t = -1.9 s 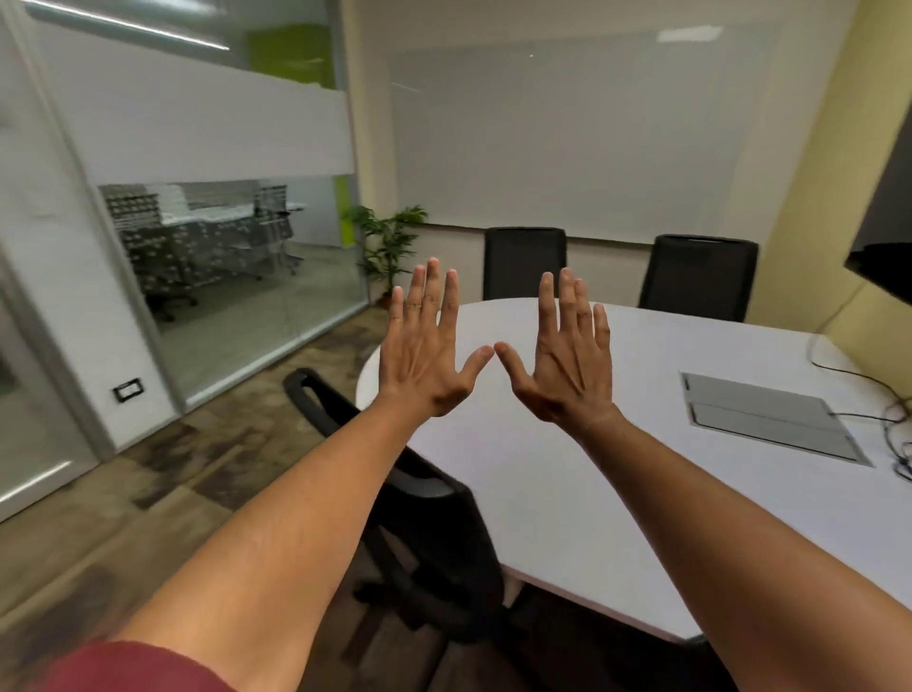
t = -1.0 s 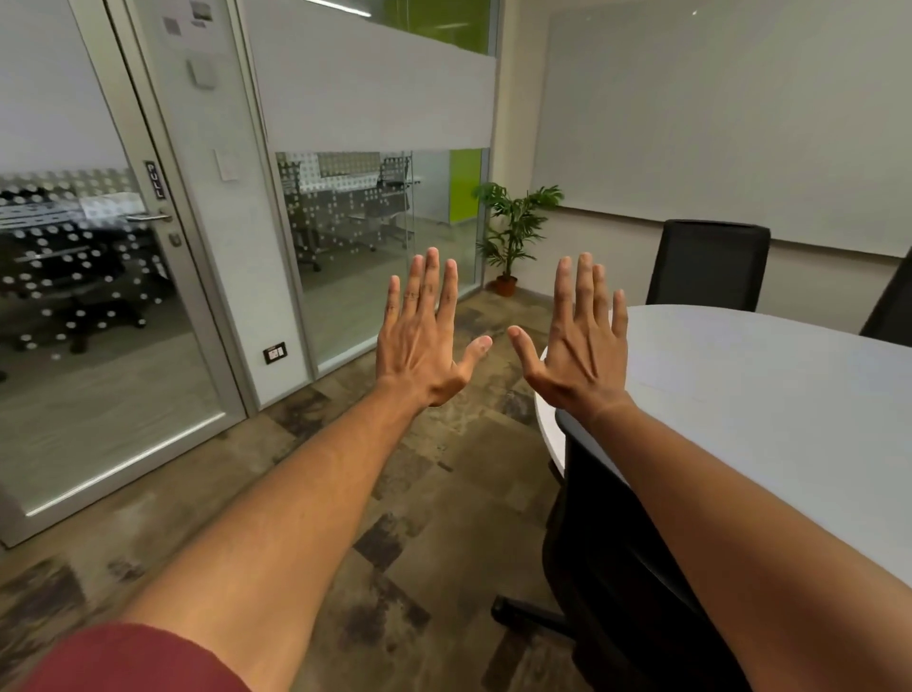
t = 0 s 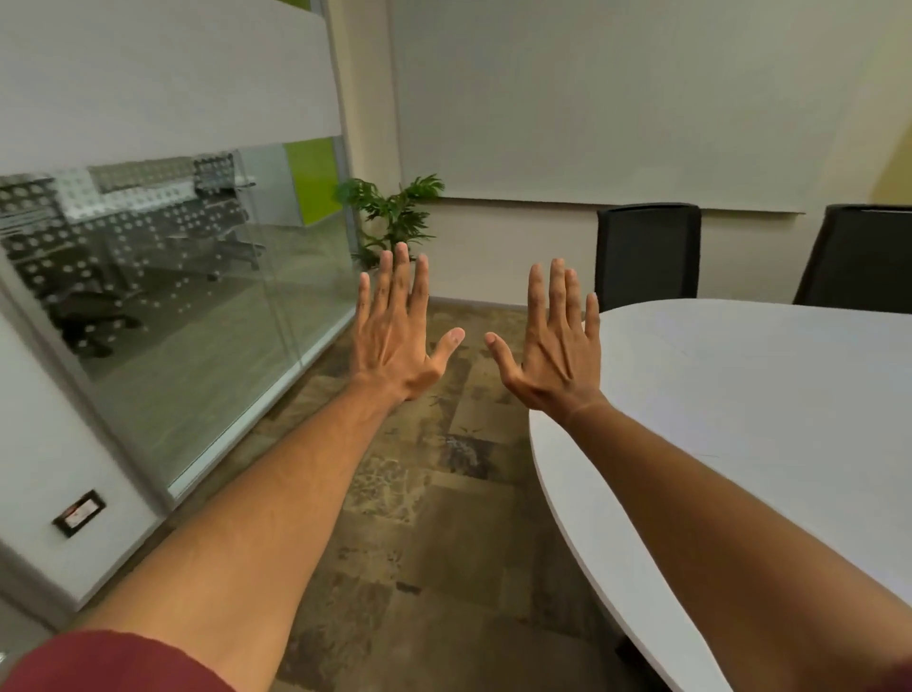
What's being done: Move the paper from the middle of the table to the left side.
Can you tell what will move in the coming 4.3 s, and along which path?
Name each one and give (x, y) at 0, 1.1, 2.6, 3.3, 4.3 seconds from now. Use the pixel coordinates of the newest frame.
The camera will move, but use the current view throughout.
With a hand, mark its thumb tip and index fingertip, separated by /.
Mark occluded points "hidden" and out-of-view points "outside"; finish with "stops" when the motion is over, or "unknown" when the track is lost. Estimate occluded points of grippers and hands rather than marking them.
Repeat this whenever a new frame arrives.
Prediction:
left hand: (460, 327)/(419, 254) (575, 257)/(574, 216) (675, 392)/(696, 377) (685, 391)/(686, 386) (675, 384)/(676, 387)
right hand: (492, 330)/(541, 269) (585, 260)/(633, 234) (690, 412)/(737, 432) (689, 429)/(721, 453) (697, 434)/(693, 439)

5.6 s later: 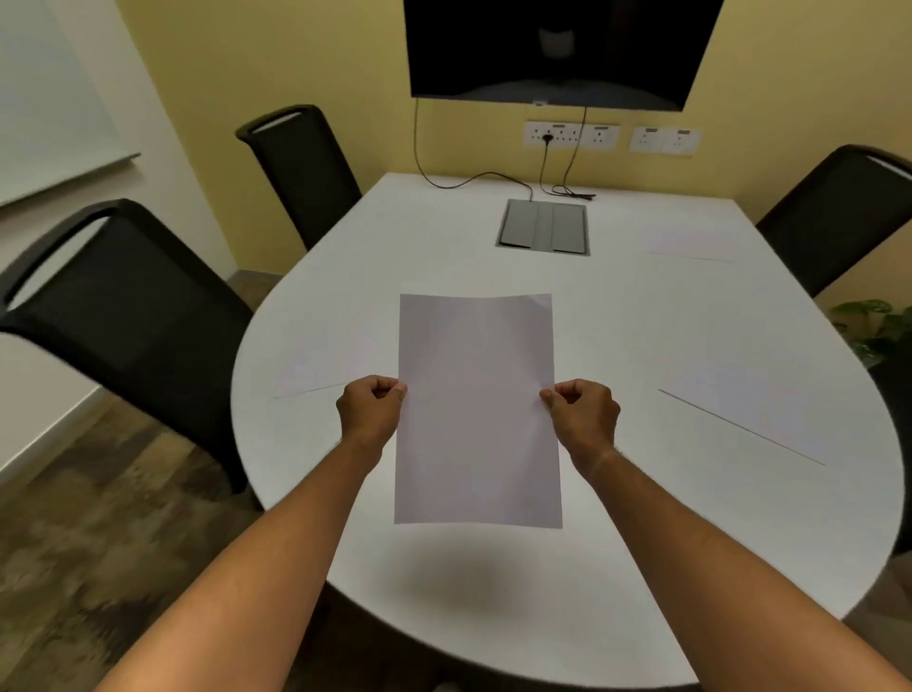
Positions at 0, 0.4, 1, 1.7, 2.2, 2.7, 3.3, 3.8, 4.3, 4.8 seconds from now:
white sheet of paper: (476, 408) (363, 440) outside outside outside outside (166, 167) (252, 153) (310, 143) (376, 171)
left hand: (398, 386)/(400, 386) (257, 432)/(262, 436) outside outside outside outside (153, 149)/(151, 148) (251, 132)/(246, 131) (317, 122)/(311, 120) (377, 150)/(374, 149)
right hand: (544, 389)/(548, 395) (440, 404)/(445, 407) outside outside outside (29, 190)/(18, 190) (190, 167)/(190, 168) (263, 157)/(263, 157) (313, 143)/(311, 142) (384, 174)/(388, 176)

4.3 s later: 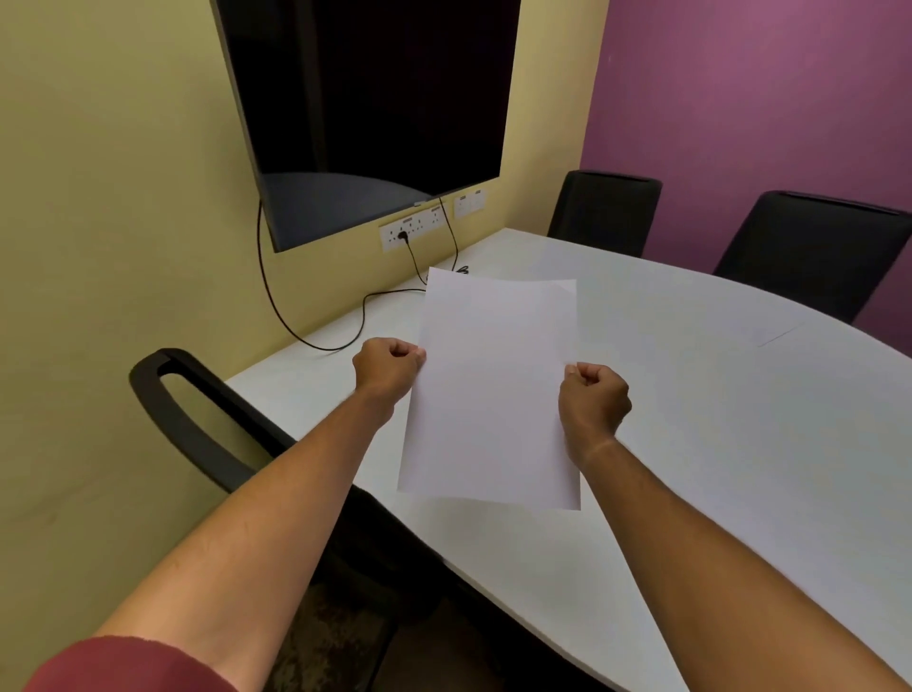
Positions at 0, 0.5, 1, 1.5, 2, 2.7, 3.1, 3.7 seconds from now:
white sheet of paper: (496, 385) (469, 363) (434, 388) (426, 405) (427, 399) (415, 408) stops
left hand: (421, 352)/(420, 356) (414, 340)/(413, 342) (396, 366)/(401, 363) (394, 378)/(395, 376) (395, 367)/(396, 366) (394, 377)/(389, 379) stops
right hand: (577, 371)/(570, 373) (520, 354)/(521, 354) (479, 401)/(479, 398) (474, 408)/(483, 415) (462, 404)/(464, 407) (450, 410)/(454, 411) (449, 409)/(452, 411) (453, 402)/(459, 410)

